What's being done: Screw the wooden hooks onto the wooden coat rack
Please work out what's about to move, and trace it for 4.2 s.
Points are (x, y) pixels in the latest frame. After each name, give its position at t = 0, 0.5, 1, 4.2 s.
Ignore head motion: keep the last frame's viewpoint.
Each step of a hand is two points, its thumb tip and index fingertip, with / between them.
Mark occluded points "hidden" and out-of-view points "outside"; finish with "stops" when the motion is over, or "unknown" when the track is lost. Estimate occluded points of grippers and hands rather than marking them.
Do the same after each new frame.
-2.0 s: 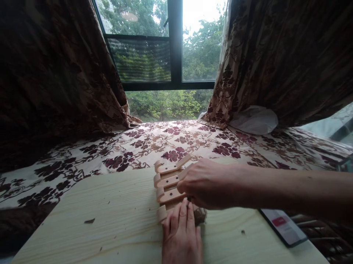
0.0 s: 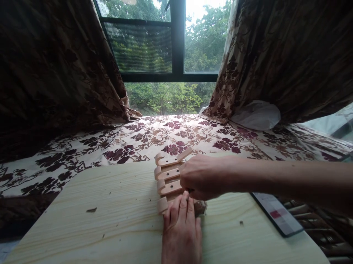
right hand: (193, 191)/(193, 192) (197, 191)/(200, 196) (191, 197)/(195, 207) (189, 190)/(186, 190)

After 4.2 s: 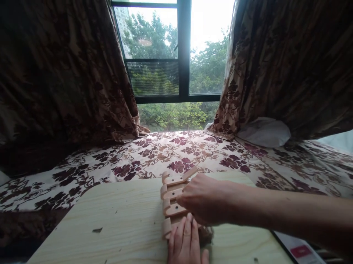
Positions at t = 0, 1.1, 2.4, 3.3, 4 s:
right hand: (196, 211)/(193, 211) (194, 212)/(197, 211) (193, 205)/(198, 206) (191, 203)/(198, 206) (191, 209)/(193, 208)

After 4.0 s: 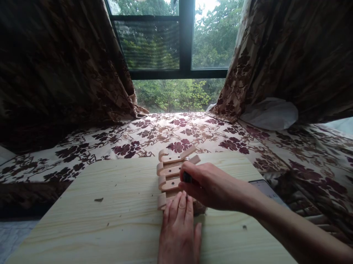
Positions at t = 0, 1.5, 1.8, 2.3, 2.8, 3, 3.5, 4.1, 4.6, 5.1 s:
left hand: (197, 222)/(191, 198) (191, 216)/(190, 194) (195, 216)/(191, 194) (194, 216)/(191, 194) (195, 214)/(192, 195) (194, 213)/(191, 194) (193, 213)/(191, 193) (193, 217)/(190, 195) (190, 227)/(191, 202) (195, 226)/(190, 203)
right hand: (184, 186)/(186, 185) (188, 184)/(188, 185) (188, 182)/(193, 190) (191, 184)/(193, 192) (191, 187)/(192, 192) (190, 186)/(192, 188) (191, 190)/(191, 188) (188, 184)/(191, 185) (191, 187)/(193, 192) (190, 191)/(194, 196)

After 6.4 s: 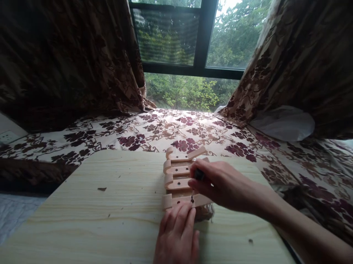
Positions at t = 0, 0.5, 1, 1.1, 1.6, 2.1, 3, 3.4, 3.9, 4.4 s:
small screwdriver with dark handle: (197, 177) (205, 191) (205, 192) (202, 188) (198, 183) (196, 185) hidden hidden (199, 192) (199, 194)
right hand: (192, 183)/(195, 182) (198, 195)/(204, 197) (201, 197)/(206, 199) (203, 195)/(206, 196) (205, 189)/(197, 189) (198, 194)/(197, 189) (200, 187)/(205, 187) (204, 187)/(208, 189) (207, 187)/(206, 191) (204, 185)/(206, 191)

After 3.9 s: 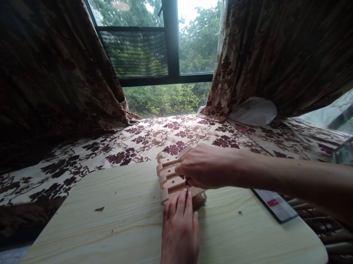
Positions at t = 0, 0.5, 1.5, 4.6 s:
small screwdriver with dark handle: (187, 182) (187, 184) (183, 175) (179, 160)
left hand: (192, 211)/(191, 193) (192, 211)/(191, 193) (191, 209)/(191, 193) (185, 198)/(183, 184)
right hand: (192, 176)/(193, 180) (190, 176)/(193, 180) (183, 175)/(186, 176) (174, 159)/(180, 162)

